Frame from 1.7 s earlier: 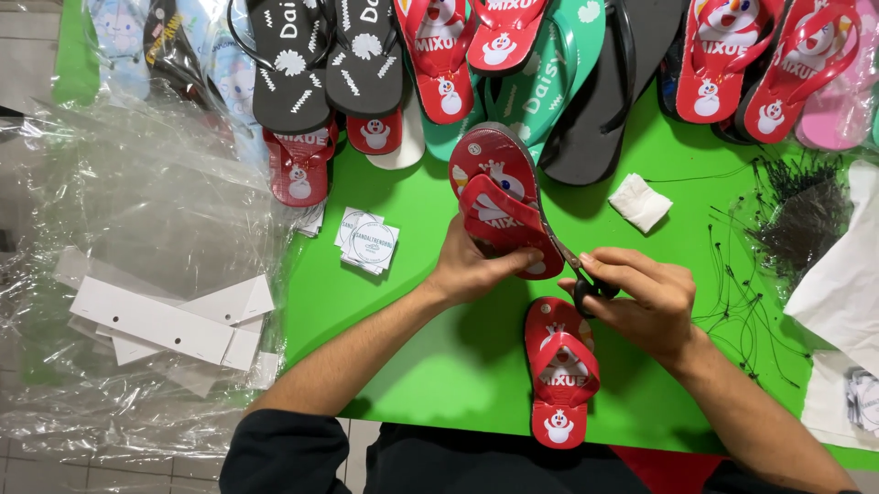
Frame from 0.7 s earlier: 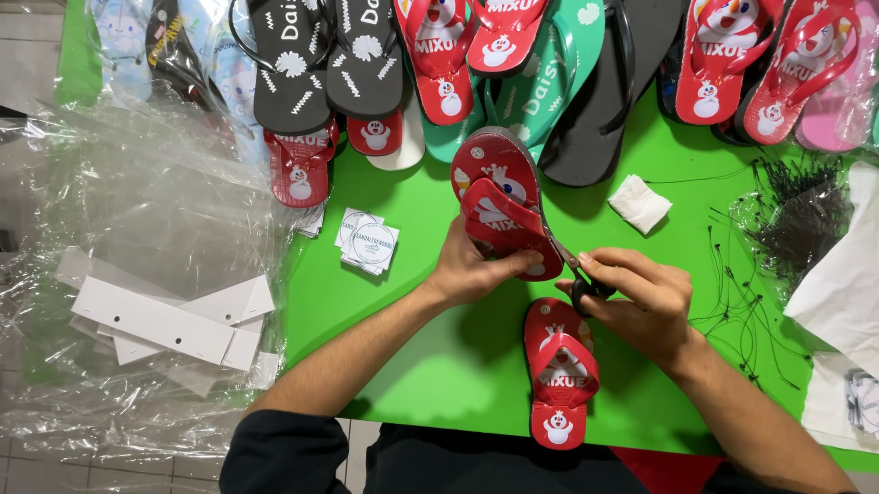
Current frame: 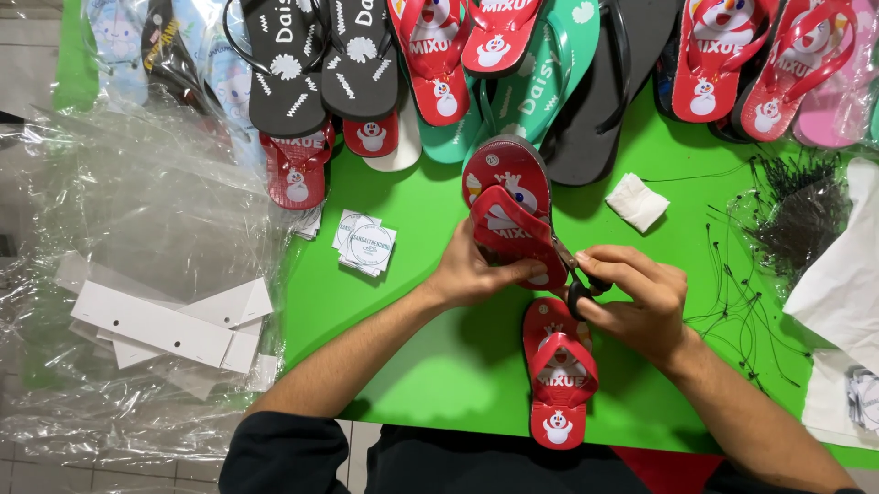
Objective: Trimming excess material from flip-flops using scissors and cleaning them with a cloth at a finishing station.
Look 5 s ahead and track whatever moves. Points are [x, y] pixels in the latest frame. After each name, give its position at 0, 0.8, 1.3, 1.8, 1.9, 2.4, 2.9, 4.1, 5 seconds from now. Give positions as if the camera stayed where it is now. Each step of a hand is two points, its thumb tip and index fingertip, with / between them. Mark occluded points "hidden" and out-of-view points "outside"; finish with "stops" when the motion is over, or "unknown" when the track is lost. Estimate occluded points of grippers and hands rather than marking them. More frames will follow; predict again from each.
red Mixue flip-flop: [512, 211] [512, 208] [517, 213] [522, 220] [522, 219] [523, 221] [524, 222] [529, 249] [532, 244]
black-handled scissors: [575, 273] [592, 269] [581, 270] [590, 269] [597, 267] [587, 272] [596, 267] [585, 282] [599, 269]
left hand: [544, 272]/[539, 227] [539, 268]/[536, 234] [543, 275]/[541, 248] [545, 279]/[542, 250] [545, 278]/[542, 249] [543, 284]/[543, 243] [539, 286]/[539, 241] [512, 301]/[532, 259] [518, 295]/[536, 251]
right hand: [567, 283]/[577, 263] [574, 270]/[587, 255] [576, 276]/[581, 259] [589, 266]/[591, 257] [584, 263]/[593, 254] [577, 267]/[584, 257] [574, 260]/[588, 253] [590, 276]/[581, 274] [590, 261]/[593, 256]

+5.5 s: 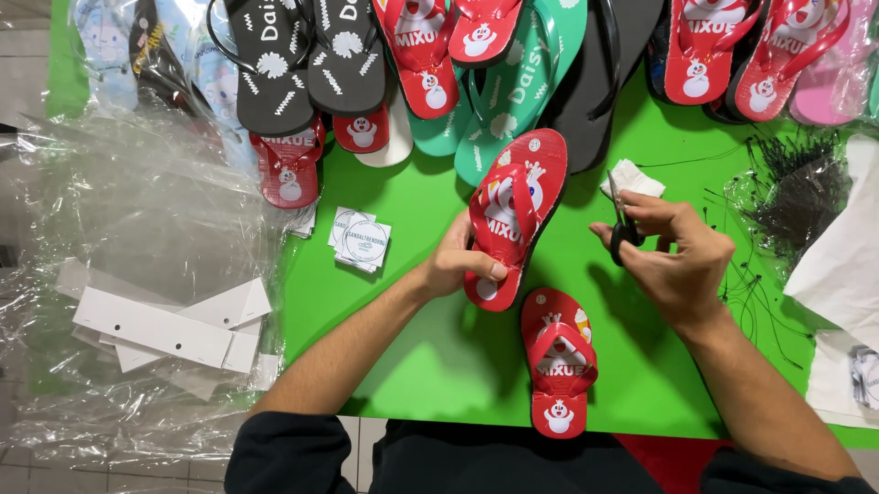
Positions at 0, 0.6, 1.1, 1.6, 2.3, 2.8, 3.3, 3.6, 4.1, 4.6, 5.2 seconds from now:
red Mixue flip-flop: [514, 217] [518, 208] [527, 215] [533, 221] [543, 243] [533, 231] [531, 220] [533, 217] [531, 212] [550, 241] [558, 236]
black-handled scissors: [621, 221] [679, 189] stops
small folded white cloth: [635, 182] [635, 182] [635, 182] [633, 193] [578, 208] [567, 231] [529, 267] [552, 265] [549, 278] [591, 219] [547, 263]
left hand: [503, 273]/[519, 228] [514, 252]/[517, 200] [519, 260]/[525, 202] [525, 262]/[533, 205] [537, 281]/[553, 229] [524, 249]/[540, 206] [507, 215]/[535, 182] [510, 221]/[534, 183] [502, 219]/[534, 178] [541, 260]/[566, 207] [532, 242]/[575, 191]
right hand: [598, 230]/[637, 205] [684, 203]/[676, 204] [663, 191]/[662, 178] [643, 198]/[648, 182] [592, 243]/[589, 209] [577, 248]/[568, 239] [551, 284]/[530, 274] [572, 280]/[557, 270] [569, 288]/[552, 278] [598, 235]/[594, 218] [572, 276]/[544, 272]

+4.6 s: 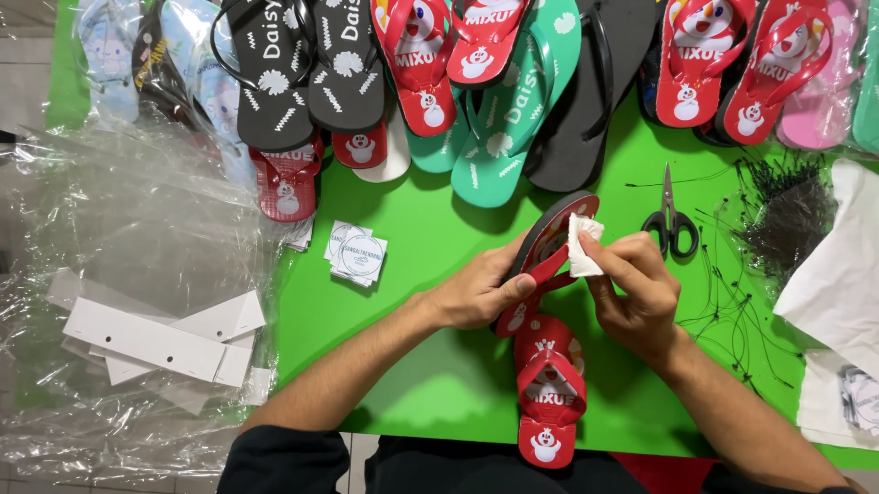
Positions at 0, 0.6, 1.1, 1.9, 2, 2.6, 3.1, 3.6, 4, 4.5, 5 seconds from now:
red Mixue flip-flop: [544, 261] [552, 257] [538, 251] [535, 245] [535, 244] [539, 246] [531, 236] [514, 221] [509, 212] [497, 207] [514, 215]
small folded white cloth: [584, 246] [541, 287] [537, 302] [529, 319] [539, 318] [551, 268] [572, 289] [531, 284] [570, 260] [526, 275] [569, 251]
left hand: [535, 279]/[561, 226] [527, 263]/[569, 212] [507, 240]/[558, 241] [501, 243]/[549, 226] [501, 242]/[546, 221] [514, 260]/[541, 206] [502, 248]/[534, 207] [485, 241]/[513, 195] [488, 248]/[502, 194] [475, 235]/[503, 193] [485, 238]/[519, 209]
right hand: [592, 254]/[588, 238] [566, 295]/[538, 291] [564, 305]/[548, 300] [553, 317]/[538, 317] [561, 316]/[546, 313] [572, 271]/[551, 266] [580, 298]/[563, 295] [556, 296]/[528, 301] [584, 274]/[559, 276] [558, 284]/[525, 292] [591, 266]/[563, 264]

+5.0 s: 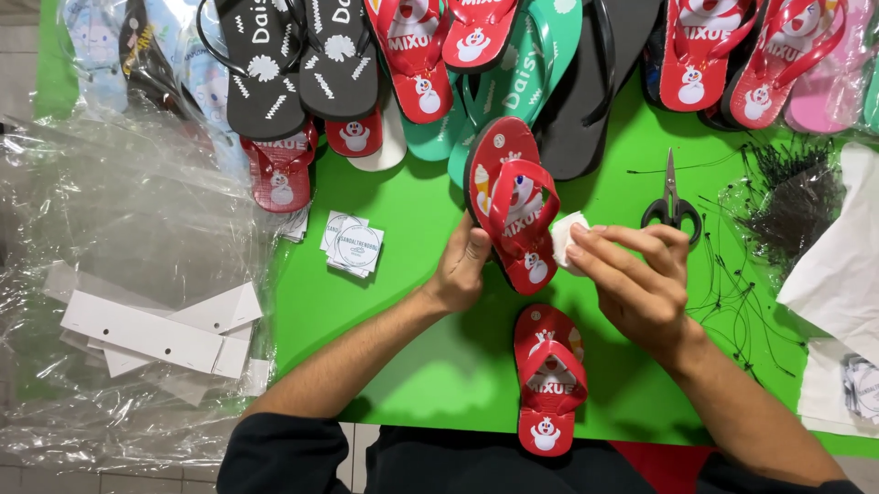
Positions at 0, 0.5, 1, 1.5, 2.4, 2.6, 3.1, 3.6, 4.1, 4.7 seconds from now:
red Mixue flip-flop: [512, 204] [498, 198] [532, 254] [536, 261] [546, 257] stops
small folded white cloth: [567, 242] [541, 278] [613, 238] [593, 226] [564, 269] [569, 287] [560, 274] [556, 277] [584, 247] [590, 252]
left hand: [482, 228]/[517, 198] [461, 222]/[498, 197] [511, 246]/[548, 220] [529, 255]/[566, 224] [538, 252]/[568, 219] [540, 258]/[572, 225] [540, 256]/[571, 223] [539, 256]/[571, 222] [539, 257]/[566, 246] [535, 259]/[565, 231]
right hand: [590, 255]/[562, 254] [573, 287]/[547, 292] [619, 244]/[619, 246] [601, 241]/[582, 243] [585, 262]/[561, 265] [588, 270]/[558, 281] [586, 273]/[564, 287] [568, 295]/[547, 286] [599, 252]/[585, 236] [604, 241]/[605, 238]

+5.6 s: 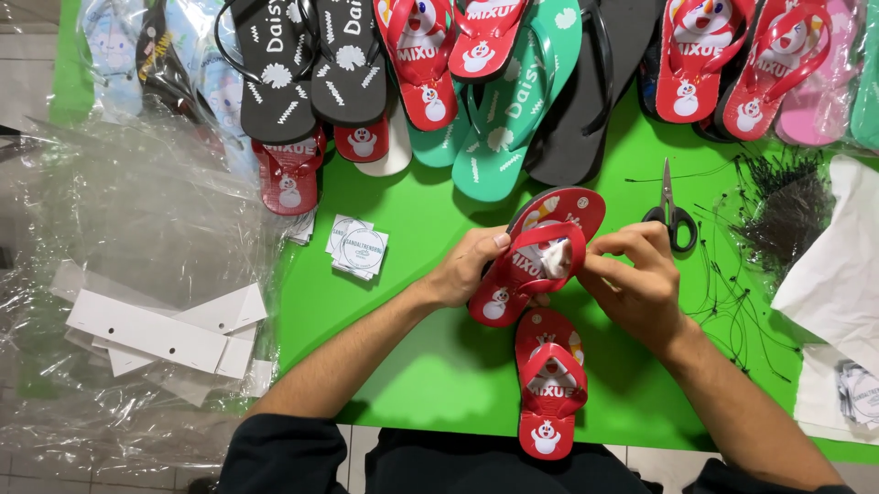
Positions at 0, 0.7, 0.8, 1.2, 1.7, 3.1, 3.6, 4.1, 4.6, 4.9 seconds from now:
red Mixue flip-flop: [536, 257] [537, 258] [536, 258] [534, 251] [534, 240] [542, 241] [532, 233] [533, 233] [521, 222] [521, 222]
small folded white cloth: [555, 258] [619, 210] [599, 216] [586, 229] [600, 239] [536, 271] [504, 309] [539, 251] [515, 313] [519, 278]
left hand: [511, 235]/[530, 259] [515, 233]/[549, 254] [513, 235]/[545, 253] [519, 236]/[536, 268] [508, 219]/[541, 236] [516, 230]/[549, 220] [504, 227]/[539, 207] [504, 231]/[534, 206] [494, 224]/[528, 200] [489, 218]/[524, 194]
right hand: [578, 251]/[579, 261] [629, 234]/[646, 197] [614, 231]/[625, 195] [588, 244]/[579, 236] [614, 242]/[603, 234] [556, 276]/[545, 272] [529, 307]/[515, 305] [552, 265]/[549, 257] [538, 309]/[525, 307] [539, 286]/[530, 280]

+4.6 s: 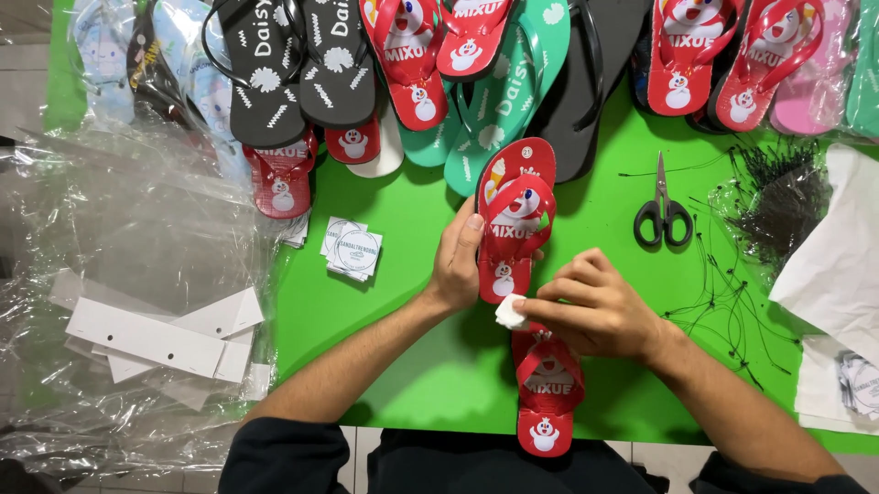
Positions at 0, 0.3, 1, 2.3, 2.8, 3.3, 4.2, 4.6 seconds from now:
red Mixue flip-flop: [515, 220] [514, 220] [527, 230] [522, 237] [536, 263] [534, 261] [535, 236] [533, 236]
small folded white cloth: [511, 312] [514, 276] [523, 256] [535, 289] [585, 223] [579, 223] [505, 287] [520, 276]
left hand: [488, 222]/[521, 197] [482, 216]/[517, 191] [495, 226]/[525, 194] [478, 207]/[530, 238] [512, 246]/[524, 283] [519, 236]/[521, 286] [500, 221]/[527, 255] [502, 221]/[523, 257]
right hand: [534, 306]/[521, 305] [535, 283]/[525, 278] [539, 270]/[532, 262] [559, 292]/[548, 288] [599, 230]/[593, 223] [592, 239]/[584, 234] [528, 291]/[521, 290] [538, 284]/[528, 283]

